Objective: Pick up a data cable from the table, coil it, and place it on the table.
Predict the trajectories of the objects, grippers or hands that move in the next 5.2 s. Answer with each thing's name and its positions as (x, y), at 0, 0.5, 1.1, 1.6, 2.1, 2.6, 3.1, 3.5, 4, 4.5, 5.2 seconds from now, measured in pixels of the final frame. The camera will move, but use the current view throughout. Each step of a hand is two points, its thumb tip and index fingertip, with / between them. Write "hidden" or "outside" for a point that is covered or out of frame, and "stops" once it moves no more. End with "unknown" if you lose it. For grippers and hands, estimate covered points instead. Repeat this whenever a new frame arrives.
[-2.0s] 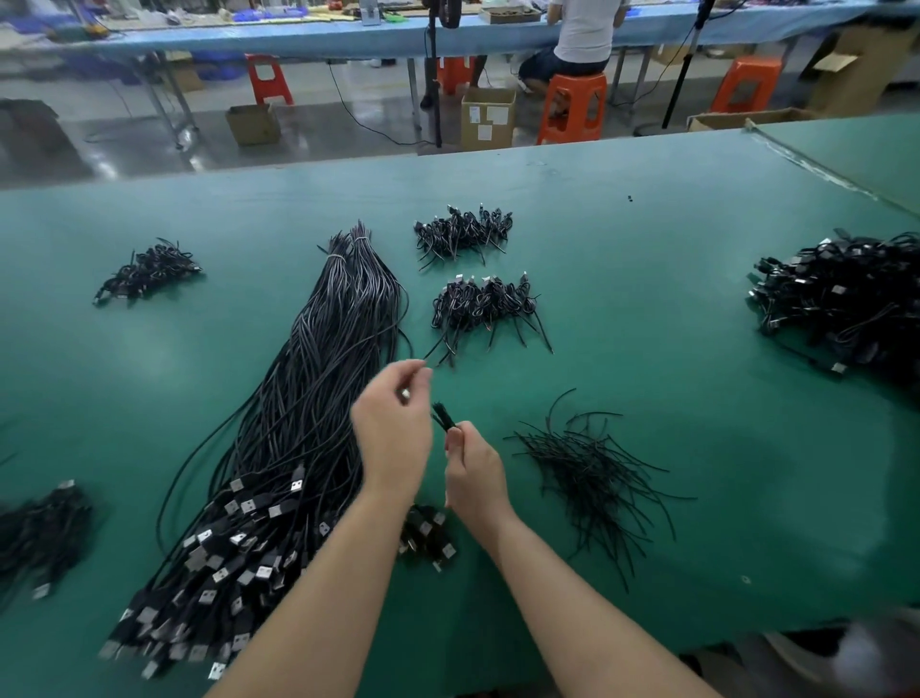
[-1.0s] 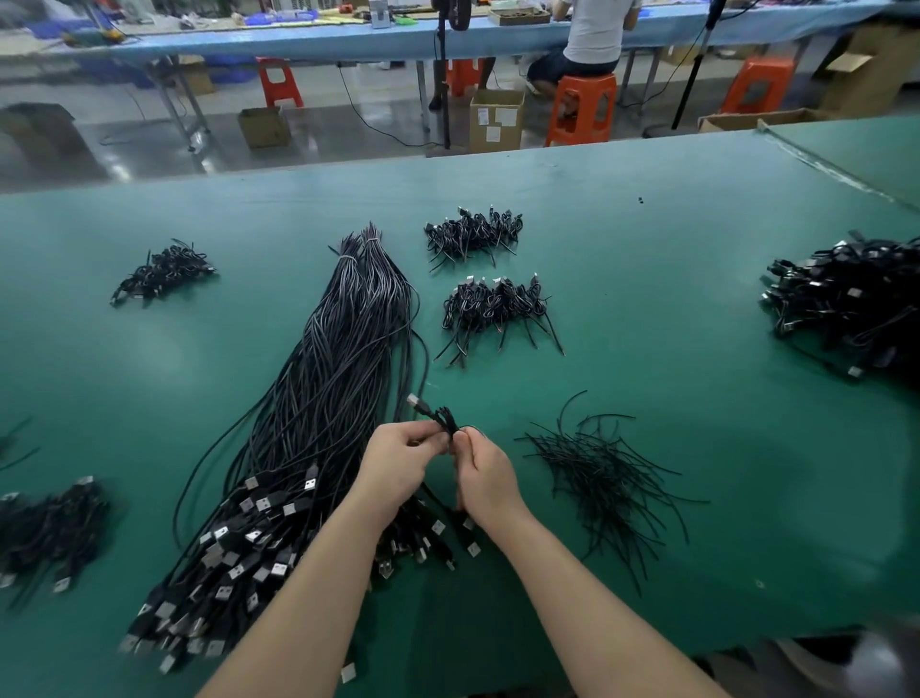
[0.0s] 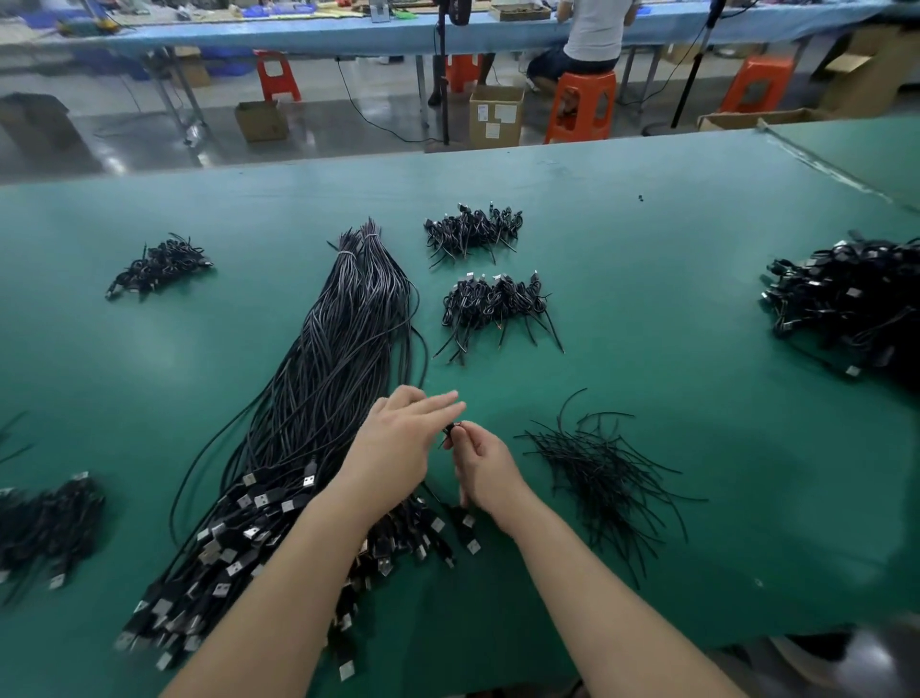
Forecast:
black USB data cable: (450, 430) (446, 438) (448, 454) (445, 460) (442, 456) (439, 444) (453, 435) (448, 418) (432, 392) (464, 400) (448, 404)
thin black twist tie: (453, 426) (446, 434) hidden hidden hidden hidden hidden hidden (428, 396) (448, 398) (446, 411)
left hand: (429, 426)/(460, 397) (443, 438)/(447, 437) (440, 431)/(438, 431) (430, 439)/(436, 444) (431, 440)/(443, 436) (415, 440)/(420, 450) (400, 438)/(419, 438) (413, 406)/(415, 419) (420, 397)/(423, 408) (433, 394)/(432, 406) (443, 421)/(430, 428)
right hand: (456, 427)/(446, 452) (445, 436)/(440, 461) (435, 453)/(443, 472) (425, 455)/(431, 477) (419, 459)/(426, 477) (434, 454)/(435, 462) (446, 433)/(433, 452) (431, 399)/(422, 418) (429, 402)/(415, 387) (447, 372)/(443, 420) (454, 416)/(443, 397)

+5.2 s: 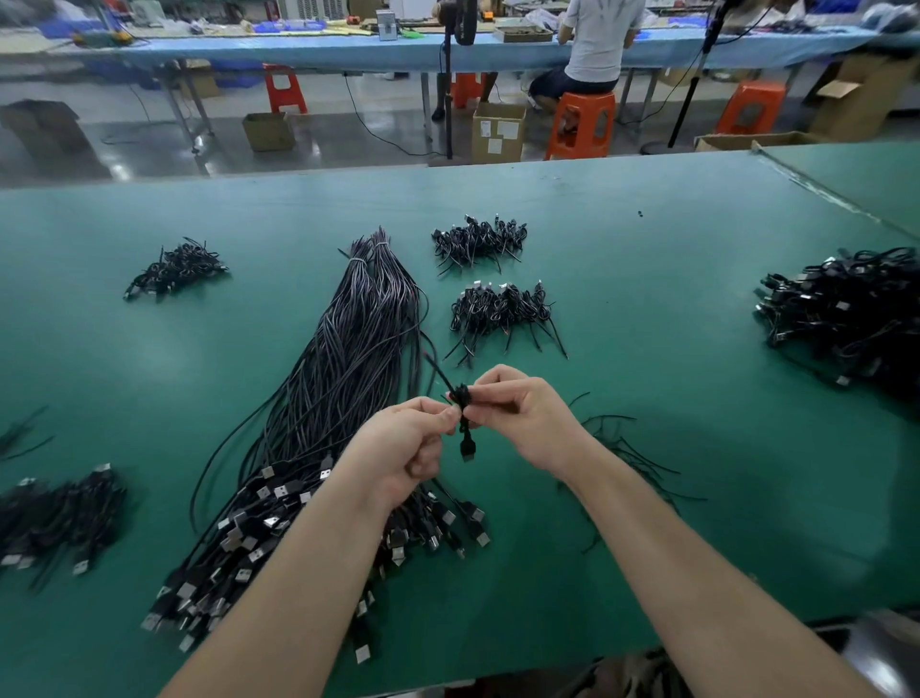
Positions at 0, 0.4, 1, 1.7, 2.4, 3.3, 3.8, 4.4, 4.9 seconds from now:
black USB data cable: (461, 402) (481, 394) (483, 416) (459, 403) (477, 406) (471, 410) (465, 412) (469, 404) (459, 409)
left hand: (456, 417)/(445, 423) (454, 406)/(455, 412) (461, 405)/(467, 405) (454, 413)/(455, 420) (457, 402)/(461, 400) (457, 410)/(464, 410) (454, 416)/(460, 428) (453, 400)/(453, 404) (446, 418)/(455, 412)
right hand: (468, 412)/(457, 395) (475, 379)/(466, 397) (472, 404)/(459, 422) (466, 410)/(456, 395) (473, 396)/(464, 417) (480, 411)/(465, 402) (472, 421)/(453, 412) (466, 400)/(452, 411) (470, 414)/(453, 392)

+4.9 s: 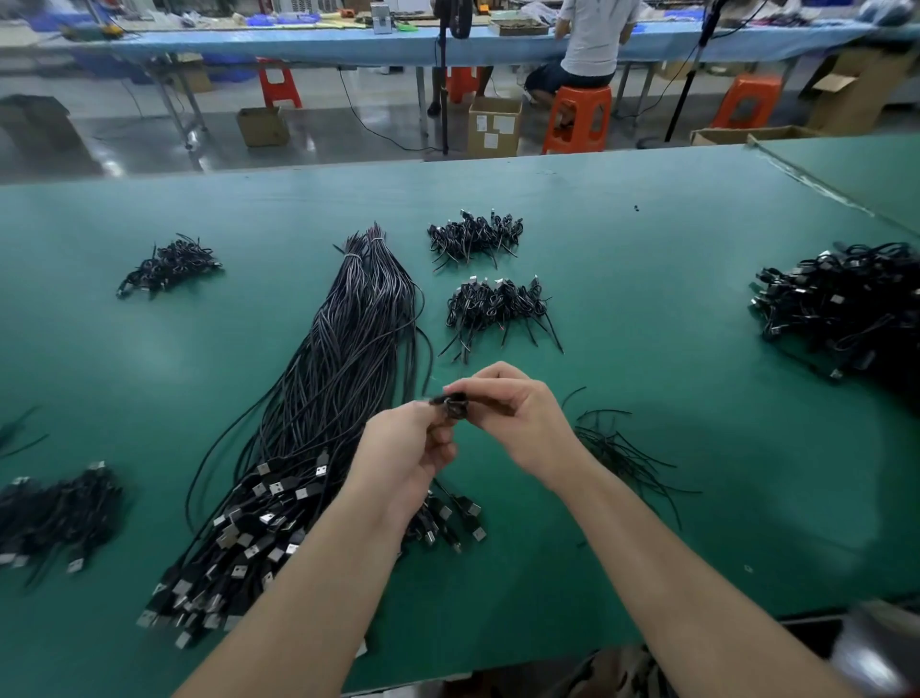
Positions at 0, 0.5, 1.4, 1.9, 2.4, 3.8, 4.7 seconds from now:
black USB data cable: (454, 404) (471, 403) (468, 396) (471, 380) (483, 392) (484, 410) (470, 393)
thin black twist tie: hidden hidden hidden (467, 383) (465, 382) (458, 402) (466, 393)
left hand: (441, 413)/(450, 407) (448, 395)/(450, 394) (454, 397)/(459, 405) (457, 389)/(463, 393) (455, 386)/(461, 391) (467, 416)/(472, 427) (456, 396)/(461, 410)
right hand: (466, 409)/(448, 387) (461, 380)/(453, 396) (484, 398)/(460, 382) (471, 391)/(460, 372) (483, 373)/(472, 391) (481, 414)/(463, 401) (480, 394)/(464, 386)

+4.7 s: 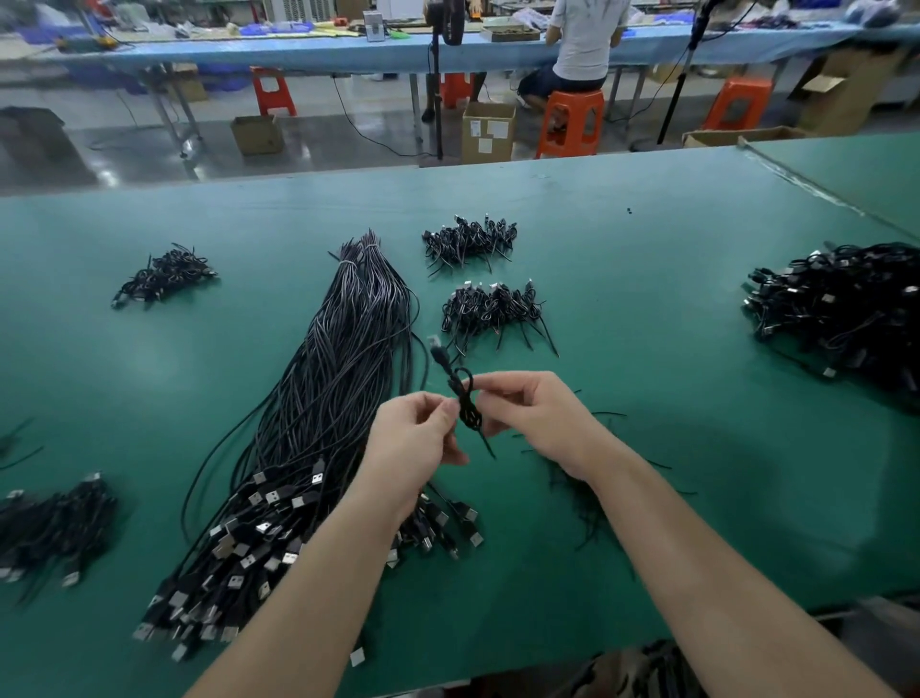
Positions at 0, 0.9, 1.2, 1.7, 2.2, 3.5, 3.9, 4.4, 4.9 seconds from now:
black USB data cable: (464, 399) (476, 397) (462, 393) (468, 381) (469, 383) hidden (452, 317) stops
left hand: (450, 402)/(456, 416) (444, 399)/(447, 408) (442, 398)/(448, 398) (462, 400)/(469, 405) (469, 405)/(474, 409) (447, 311)/(447, 317) (357, 354)/(335, 341) (384, 431)/(359, 394) (383, 429)/(360, 394)
right hand: (474, 400)/(458, 392) (481, 381)/(462, 395) (455, 398)/(440, 385) (463, 387)/(458, 382) (465, 379)/(461, 375) (474, 441)/(486, 413) (475, 431)/(484, 406) (465, 431)/(471, 436) (445, 476)/(453, 488)

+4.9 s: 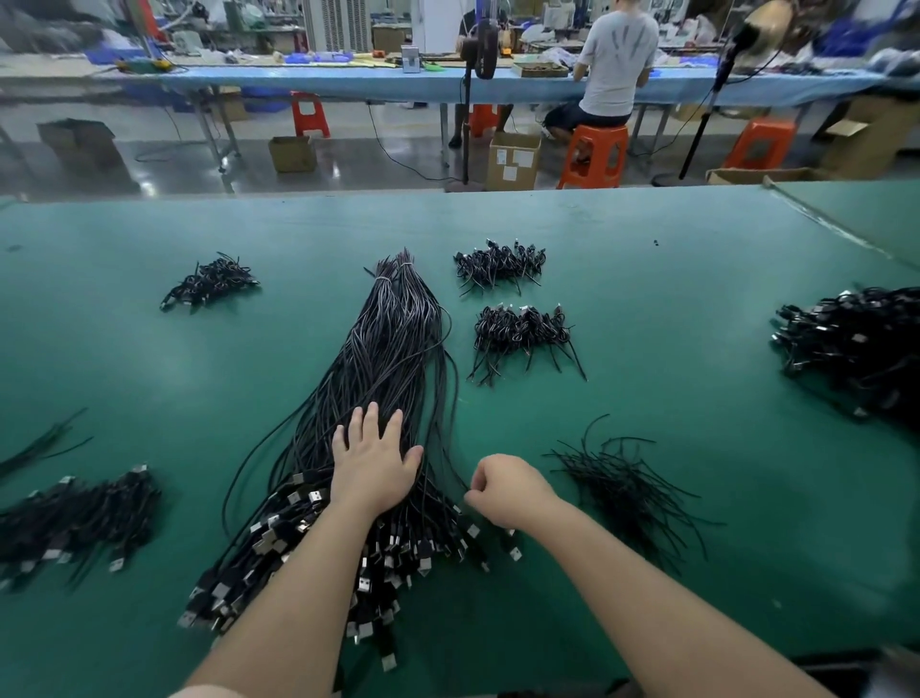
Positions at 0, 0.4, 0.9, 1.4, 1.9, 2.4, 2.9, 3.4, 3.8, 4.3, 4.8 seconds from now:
black USB data cable: (451, 439) (457, 437) (460, 403) (464, 442) (464, 418) (500, 429) (513, 478) (524, 476) (512, 479) (520, 451) (485, 399)
left hand: (416, 441)/(394, 405) (419, 434)/(394, 407) (436, 462)/(431, 422) (436, 393)/(434, 373) (419, 429)/(423, 438) (449, 460)/(461, 470) (512, 314)/(520, 319) (444, 286)/(487, 317) (431, 281)/(483, 296) (509, 378)/(535, 408) (470, 367)/(493, 393)
right hand: (476, 491)/(483, 503) (481, 473)/(480, 479) (512, 457)/(490, 461) (513, 460)/(497, 479) (579, 402)/(554, 407) (665, 272)/(635, 259) (522, 344)/(511, 358) (489, 365)/(497, 398) (479, 371)/(497, 408) (497, 379)/(505, 403) (480, 344)/(481, 386)

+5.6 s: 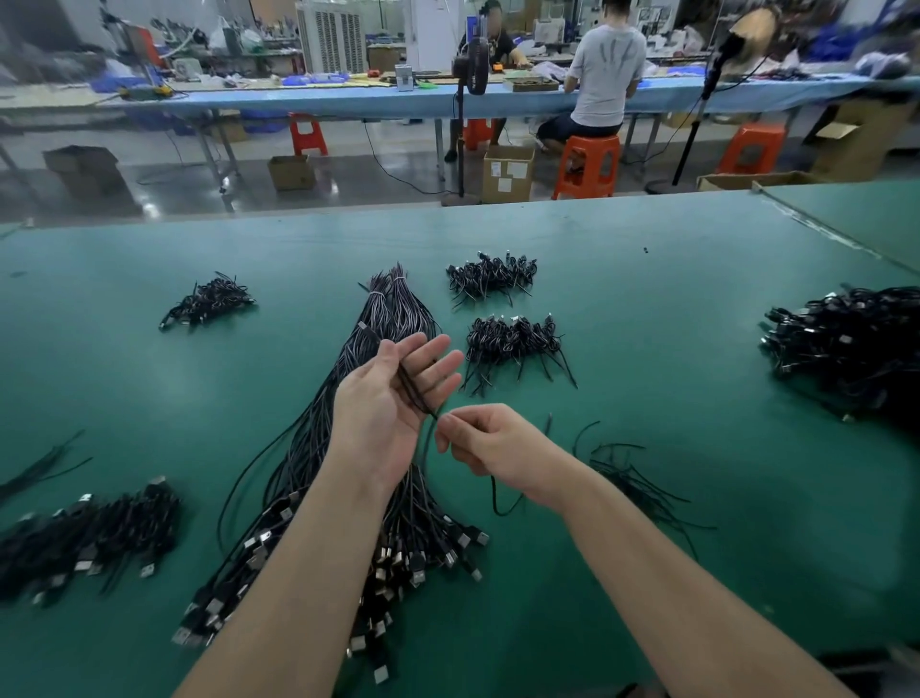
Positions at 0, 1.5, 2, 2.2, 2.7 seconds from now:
black USB data cable: (423, 400) (406, 388) (417, 416) (436, 408) (438, 410)
left hand: (385, 343)/(425, 342) (381, 346)/(408, 343) (439, 402)/(462, 422) (432, 413)/(451, 435) (441, 416)/(455, 434)
right hand: (436, 417)/(443, 453) (422, 394)/(430, 432) (442, 395)/(468, 418) (446, 400)/(450, 428) (448, 389)/(444, 414)

